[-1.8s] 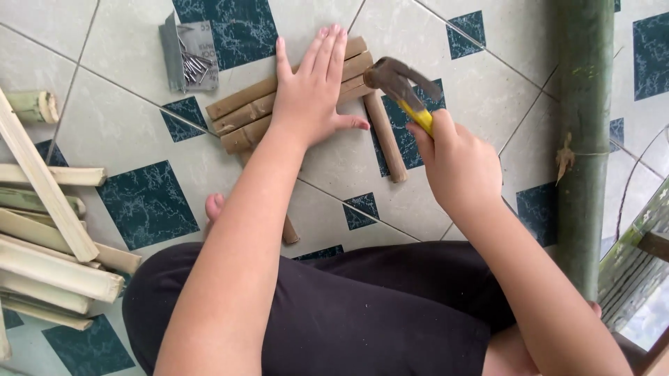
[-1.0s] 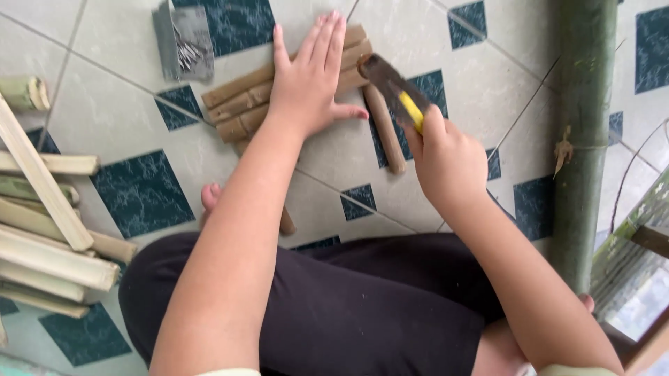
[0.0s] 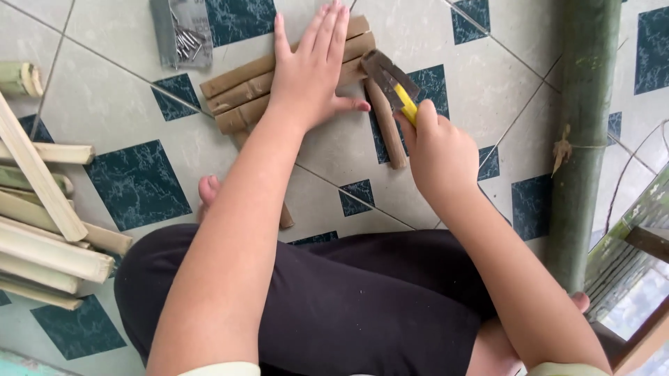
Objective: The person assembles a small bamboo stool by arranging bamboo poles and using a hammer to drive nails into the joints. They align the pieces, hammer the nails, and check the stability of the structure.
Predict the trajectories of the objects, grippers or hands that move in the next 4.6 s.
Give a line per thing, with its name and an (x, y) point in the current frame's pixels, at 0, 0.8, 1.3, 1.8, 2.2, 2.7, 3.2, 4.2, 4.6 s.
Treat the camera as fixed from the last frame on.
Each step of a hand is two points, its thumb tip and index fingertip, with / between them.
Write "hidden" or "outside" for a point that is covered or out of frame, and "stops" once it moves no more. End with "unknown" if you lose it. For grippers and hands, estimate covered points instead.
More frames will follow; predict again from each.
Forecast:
claw hammer with yellow and black handle: (410, 109) (483, 89) (502, 87) (520, 102) (607, 181) (599, 167) (564, 149) (549, 139) (556, 140)
brown bamboo stool frame: (290, 77) (291, 82) (301, 83) (302, 93) (290, 94) (290, 95) (293, 94) (287, 88) (289, 91)
left hand: (369, 114)/(343, 15) (340, 94)/(341, 20) (335, 103)/(356, 32) (375, 108)/(369, 39) (368, 103)/(361, 39) (351, 99)/(347, 45) (343, 86)/(341, 58) (362, 105)/(347, 46) (353, 83)/(349, 55)
right hand: (403, 118)/(426, 127) (471, 99)/(490, 122) (493, 94)/(512, 117) (513, 111)/(513, 126) (604, 176)/(561, 193) (595, 154)/(557, 180) (556, 136)/(530, 165) (536, 132)/(514, 156) (543, 134)/(518, 157)

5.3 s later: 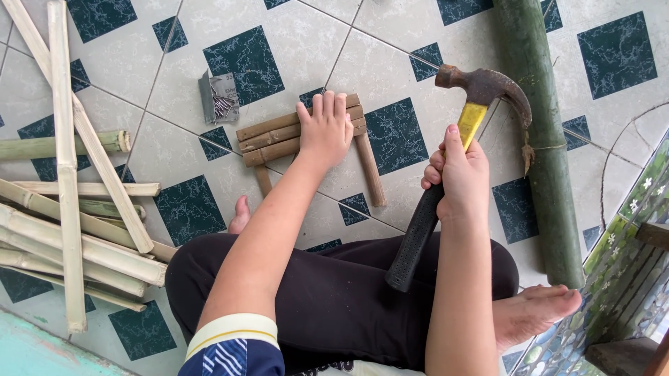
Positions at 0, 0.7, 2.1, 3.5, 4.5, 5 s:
brown bamboo stool frame: (302, 131) (303, 128) (296, 135) (292, 140) (309, 123) (334, 136)
left hand: (346, 117)/(342, 100) (346, 118)/(349, 101) (345, 123)/(344, 102) (354, 144)/(341, 97) (312, 147)/(336, 86) (332, 146)/(367, 101)

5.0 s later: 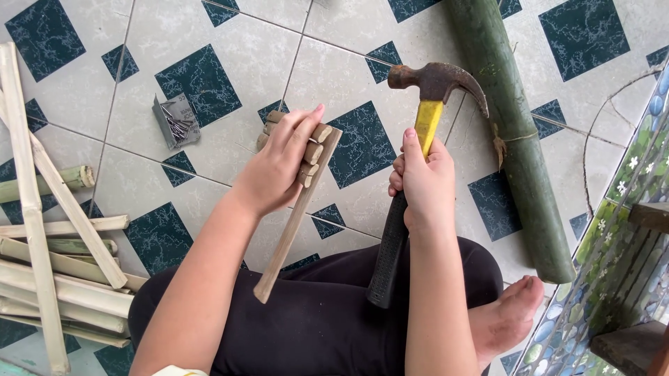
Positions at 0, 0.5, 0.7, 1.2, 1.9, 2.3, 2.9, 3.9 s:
claw hammer with yellow and black handle: (425, 127) (427, 130) (427, 128) (416, 127) (422, 126) (454, 123) (451, 123) (453, 130)
brown bamboo stool frame: (295, 149) (305, 147) (315, 148) (327, 149) (317, 127) (299, 131) (303, 132) (305, 133)
left hand: (297, 158)/(324, 109) (335, 161)/(342, 122) (350, 166)/(363, 134) (371, 188)/(381, 156) (367, 159)/(367, 145) (370, 158)/(376, 113) (348, 154)/(363, 111) (359, 140)/(363, 106)
right hand: (414, 127)/(405, 147) (415, 130)/(406, 149) (414, 128)/(405, 147) (403, 128)/(396, 148) (411, 126)/(403, 145) (441, 124)/(431, 142) (438, 123)/(428, 141) (440, 129)/(432, 145)

